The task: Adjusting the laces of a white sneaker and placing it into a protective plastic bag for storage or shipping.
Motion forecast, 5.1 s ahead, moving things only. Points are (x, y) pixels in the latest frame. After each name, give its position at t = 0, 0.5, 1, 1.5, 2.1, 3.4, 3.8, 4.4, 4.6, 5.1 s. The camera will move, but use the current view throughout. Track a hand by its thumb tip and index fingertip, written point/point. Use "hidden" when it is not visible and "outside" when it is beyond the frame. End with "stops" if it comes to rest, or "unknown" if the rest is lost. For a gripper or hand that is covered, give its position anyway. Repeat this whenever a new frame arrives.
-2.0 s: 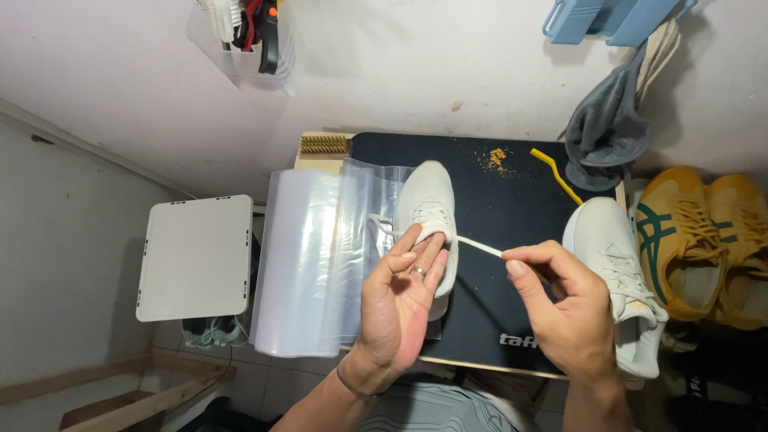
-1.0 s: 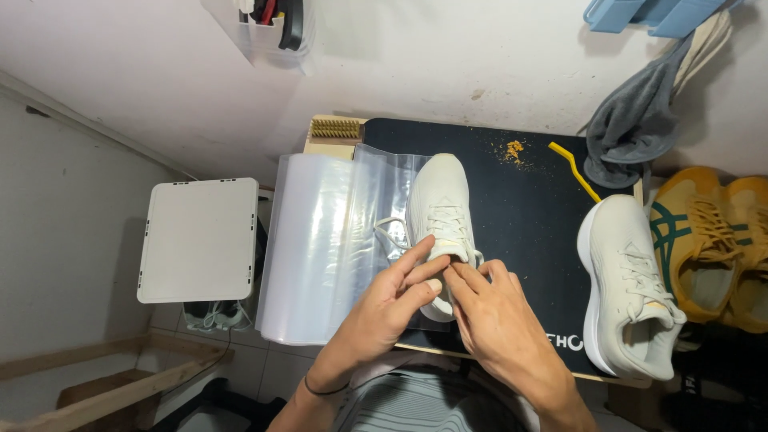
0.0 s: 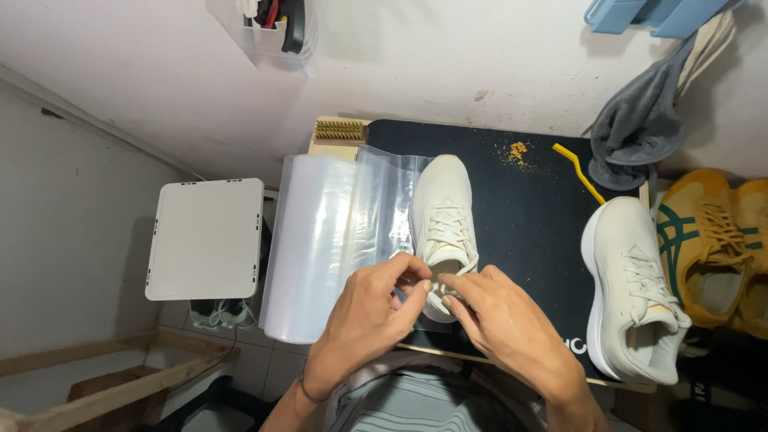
white sneaker: (444, 236) (446, 236) (444, 238) (442, 239) (448, 241) (444, 301) (443, 296) (438, 262) (439, 253) (441, 246)
left hand: (425, 285)/(429, 284) (441, 294)/(458, 268) (436, 276)/(441, 271) (427, 284)/(432, 275) (441, 292)/(442, 289) (471, 201)/(479, 214) (503, 151)/(526, 170) (476, 95)/(487, 102) (467, 83)/(481, 95) (434, 108)/(441, 97)
right hand: (447, 302)/(438, 290) (468, 299)/(468, 298) (464, 279)/(460, 280) (462, 276)/(452, 279) (479, 286)/(481, 293) (502, 197)/(489, 181) (487, 157)/(483, 134) (485, 127)/(464, 160) (462, 133)/(444, 143) (457, 125)/(452, 140)

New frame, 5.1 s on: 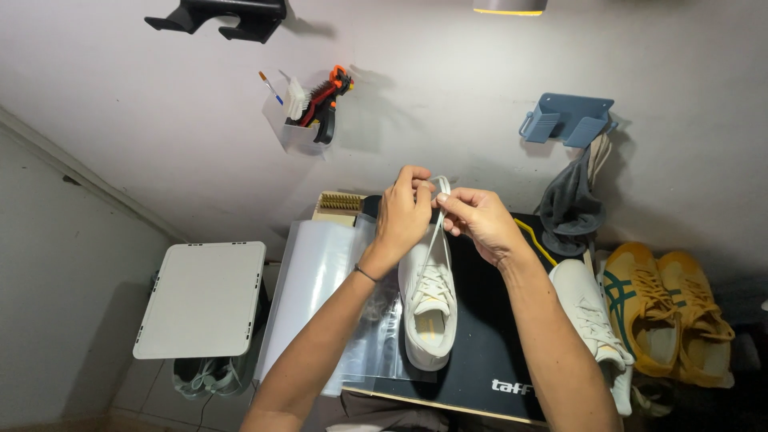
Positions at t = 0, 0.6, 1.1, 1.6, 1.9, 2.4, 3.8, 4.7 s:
left hand: (422, 185)/(426, 178) (445, 241)/(437, 240) (435, 287)/(428, 278) (446, 281)/(434, 274) (438, 279)/(436, 281) (426, 304)/(441, 288) (426, 294)/(415, 296) (432, 305)/(434, 300)
right hand: (439, 197)/(435, 208) (450, 209)/(447, 217) (448, 260)/(448, 269) (457, 262)/(455, 263) (451, 282)/(453, 281) (432, 299)/(431, 295) (435, 297)/(428, 288) (431, 304)/(424, 302)

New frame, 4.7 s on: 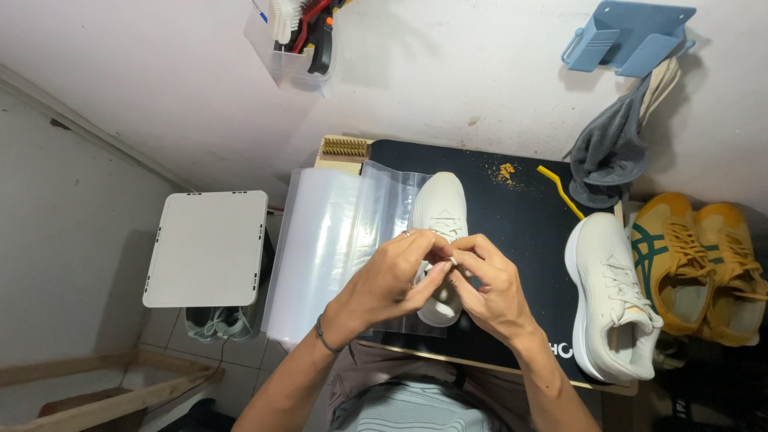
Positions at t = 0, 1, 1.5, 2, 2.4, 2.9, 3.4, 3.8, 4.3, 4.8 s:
white sneaker: (440, 244) (442, 246) (442, 246) (442, 244) (440, 243) (442, 244) (467, 244) (506, 263) (506, 268) (511, 271)
left hand: (447, 266)/(450, 260) (435, 273)/(432, 268) (432, 263)/(427, 258) (444, 252)/(437, 257) (444, 253)/(436, 256) (444, 268)/(434, 252) (459, 262)/(458, 256) (502, 282)/(500, 278) (492, 295)/(485, 239) (484, 286)/(516, 253)
right hand: (446, 262)/(437, 260) (450, 268)/(447, 262) (448, 254)/(452, 255) (463, 271)/(460, 247) (455, 265)/(469, 246) (463, 269)/(471, 245) (492, 266)/(493, 255) (534, 284)/(536, 271) (635, 333)/(649, 283) (663, 332)/(626, 280)

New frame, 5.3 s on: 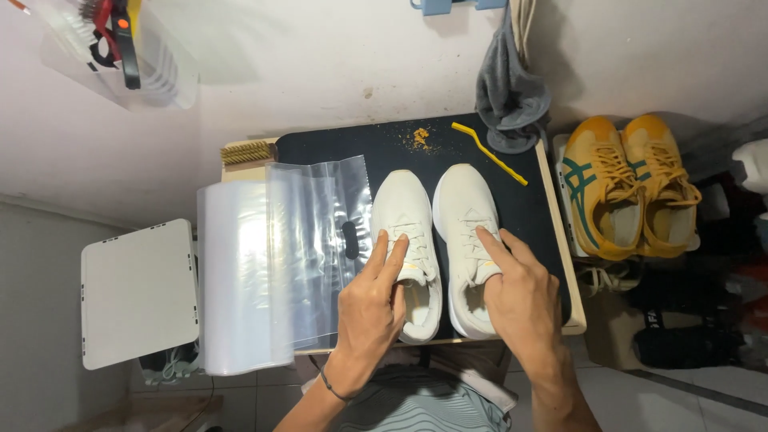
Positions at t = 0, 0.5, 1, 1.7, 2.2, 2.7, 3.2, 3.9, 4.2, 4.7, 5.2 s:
white sneaker: (470, 248) (458, 246) (422, 277) stops
clear plastic bag: (294, 259) (294, 259) (310, 255) (303, 234) (332, 216) (327, 219) (323, 233) (342, 233) (333, 228) (327, 223) (314, 204)
left hand: (387, 284)/(404, 241) (392, 285)/(398, 241) (371, 319)/(355, 272) (264, 283)/(265, 283) (313, 294)/(309, 295) (322, 226)/(322, 234) (286, 239)/(274, 239) (317, 196)/(317, 216) (298, 194)/(312, 223) (271, 205)/(289, 224) (248, 209)/(212, 211)
right hand: (510, 278)/(482, 232) (482, 276)/(467, 231) (374, 301)/(365, 280) (373, 286)/(375, 274) (331, 198)/(334, 219) (325, 245)/(319, 248) (332, 228)/(344, 247) (312, 206)/(305, 214) (304, 199)/(301, 213) (303, 204)/(302, 195) (316, 189)/(306, 189)

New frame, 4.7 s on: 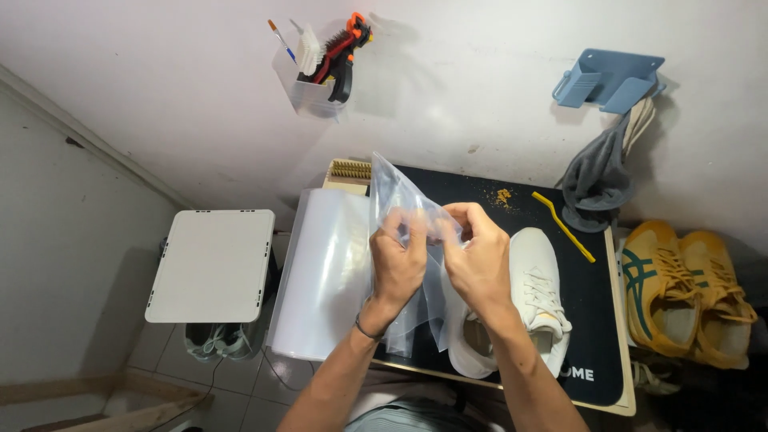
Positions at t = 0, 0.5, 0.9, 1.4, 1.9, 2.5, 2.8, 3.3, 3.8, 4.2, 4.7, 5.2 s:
clear plastic bag: (418, 246) (417, 227) (414, 205) (403, 223) (401, 231) (413, 210) (411, 221) (408, 243) (404, 240) (406, 239) (402, 242) (416, 197)
left hand: (418, 213)/(422, 233) (412, 210)/(386, 204) (390, 203)/(361, 168) (369, 233)/(370, 222) (333, 240)/(333, 231) (320, 236)/(293, 204) (342, 226)/(316, 224) (324, 238)/(310, 229) (342, 253)/(317, 253) (325, 245)/(307, 229) (319, 235)/(306, 230) (330, 209)/(319, 192)
right hand: (441, 219)/(440, 213) (467, 209)/(461, 207) (456, 193)/(442, 194) (462, 210)/(457, 201) (499, 204)/(502, 192) (547, 178)/(537, 161) (554, 197)/(539, 196) (506, 229)/(500, 217) (529, 222)/(519, 213) (515, 232)/(508, 224) (504, 234)/(496, 225) (536, 173)/(512, 157)

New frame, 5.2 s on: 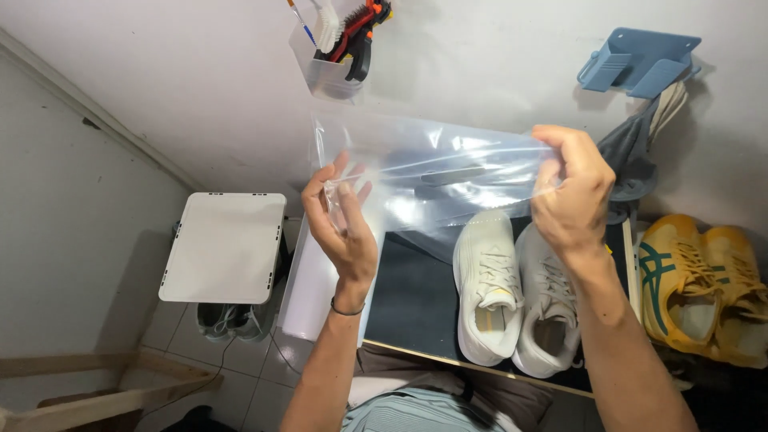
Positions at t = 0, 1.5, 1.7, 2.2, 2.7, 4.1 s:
white sneaker: (547, 300) (547, 300) (547, 300) (547, 300) (553, 296) (499, 286)
clear plastic bag: (432, 178) (454, 241) (456, 231) (454, 227) (459, 238) (469, 219)
left hand: (344, 187)/(334, 170) (453, 275)/(409, 217) (524, 287)/(501, 228) (492, 233)/(491, 235) (500, 235)/(502, 246) (480, 234)/(495, 207)
right hand: (557, 155)/(533, 138) (560, 216)/(548, 205) (553, 213)/(543, 200) (565, 293)/(585, 275) (531, 357)/(558, 355) (519, 366)/(551, 378)

